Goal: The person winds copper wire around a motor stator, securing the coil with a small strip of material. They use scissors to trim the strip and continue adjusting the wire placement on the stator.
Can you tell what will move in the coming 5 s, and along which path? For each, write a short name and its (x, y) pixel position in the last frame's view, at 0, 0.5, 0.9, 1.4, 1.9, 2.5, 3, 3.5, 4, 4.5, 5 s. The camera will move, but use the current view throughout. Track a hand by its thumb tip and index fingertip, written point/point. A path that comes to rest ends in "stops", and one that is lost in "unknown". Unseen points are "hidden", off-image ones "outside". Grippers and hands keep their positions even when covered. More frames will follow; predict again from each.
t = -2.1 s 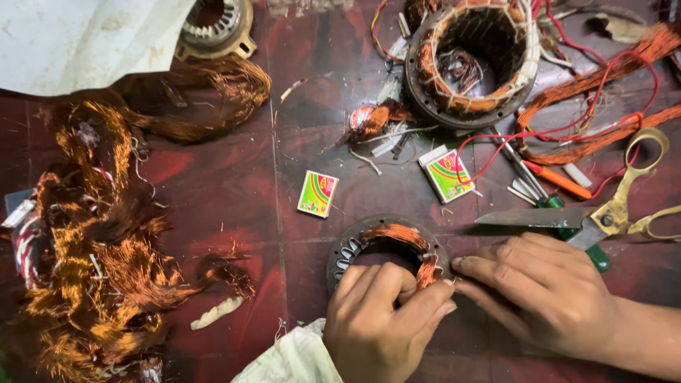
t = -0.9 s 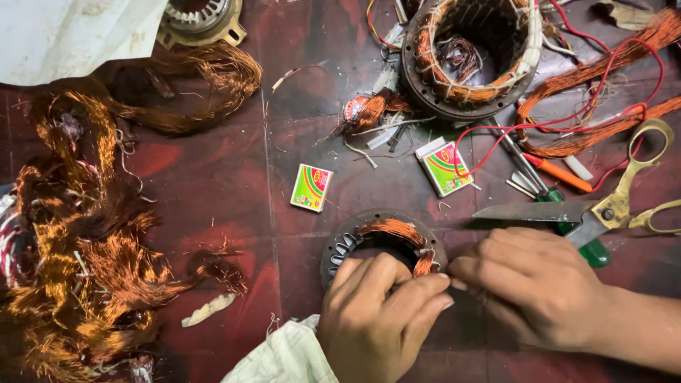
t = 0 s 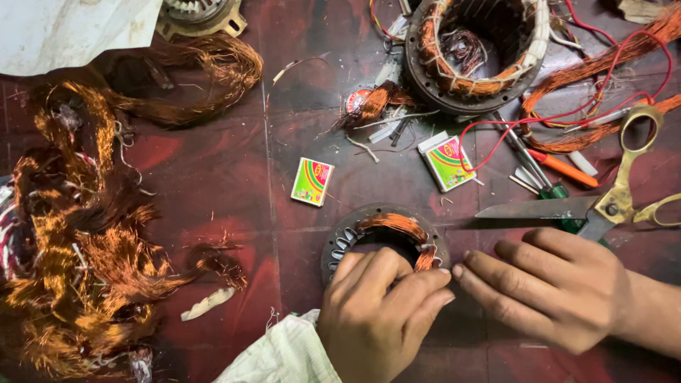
right hand: (486, 288)/(466, 263) (472, 273)/(465, 249) (489, 301)/(467, 259) (471, 291)/(460, 257) (488, 308)/(463, 280) (484, 297)/(463, 262) (491, 285)/(466, 255) (488, 283)/(465, 251) (483, 294)/(458, 258) (488, 288)/(460, 254) (467, 284)/(464, 263)

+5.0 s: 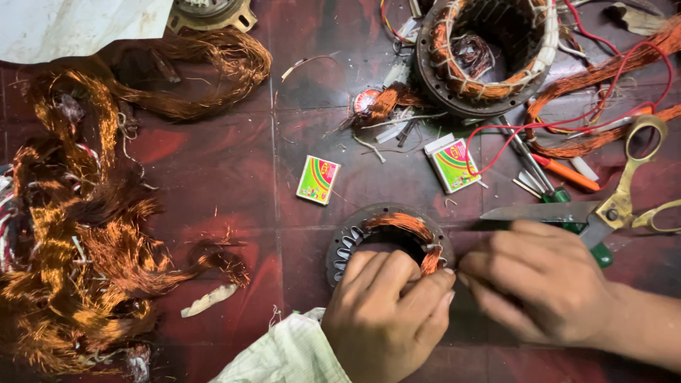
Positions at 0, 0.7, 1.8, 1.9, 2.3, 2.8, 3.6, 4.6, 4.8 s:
right hand: (473, 284)/(470, 263) (501, 287)/(468, 270) (471, 263)/(471, 269) (479, 252)/(473, 248) (494, 295)/(471, 262) (480, 281)/(476, 264) (496, 293)/(472, 259) (498, 297)/(471, 258) (470, 277)/(470, 266)

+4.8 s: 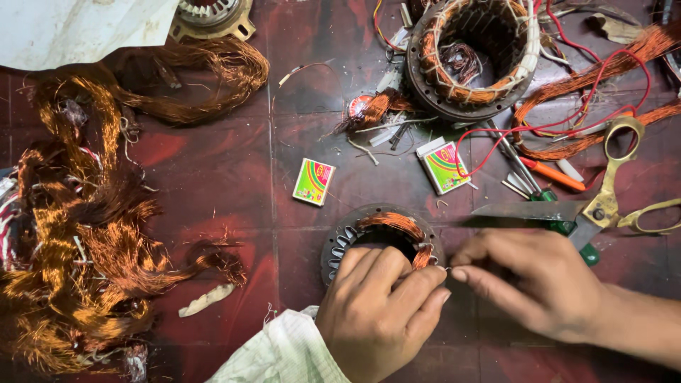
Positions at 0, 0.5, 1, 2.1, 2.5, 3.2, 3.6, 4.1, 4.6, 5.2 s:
left hand: (441, 295)/(439, 273) (441, 295)/(439, 272) (441, 294)/(440, 272) (444, 304)/(434, 264) (445, 304)/(438, 267) (444, 310)/(439, 271) (448, 322)/(445, 281) (453, 320)/(441, 287) stops
right hand: (462, 275)/(462, 264) (486, 292)/(464, 257) (468, 278)/(459, 257) (455, 272)/(458, 256) (453, 270)/(457, 254) (459, 276)/(461, 257) (455, 268)/(457, 255) (452, 266)/(455, 257) (453, 265)/(458, 260) (468, 252)/(461, 244)

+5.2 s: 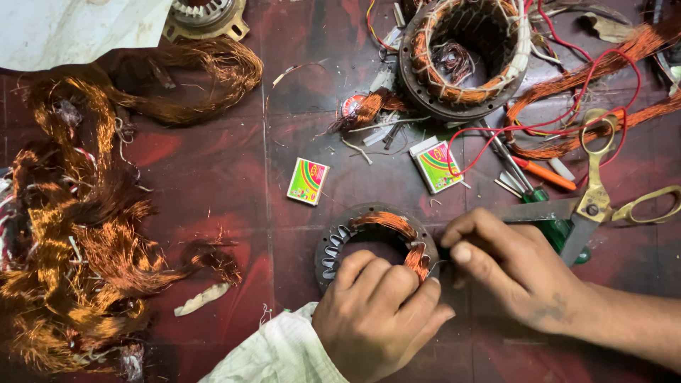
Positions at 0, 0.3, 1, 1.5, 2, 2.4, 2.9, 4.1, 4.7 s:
brass-handled scissors: (593, 207) (593, 207) (593, 207) (593, 207) (593, 207) (593, 207) (593, 207) hidden (645, 280)
left hand: (442, 319)/(432, 285) (446, 321)/(436, 285) (444, 317)/(435, 284) (443, 320)/(434, 288) (445, 320)/(435, 286) (447, 327)/(436, 287) (409, 337)/(380, 278) (407, 325)/(379, 319) (443, 337)/(422, 307)
right hand: (460, 251)/(453, 244) (440, 264)/(446, 253) (435, 258)/(454, 257) (468, 248)/(474, 262) (443, 266)/(448, 253) (535, 245)/(507, 241) (630, 186)/(627, 169) (601, 195)/(585, 155) (555, 242)/(547, 205)

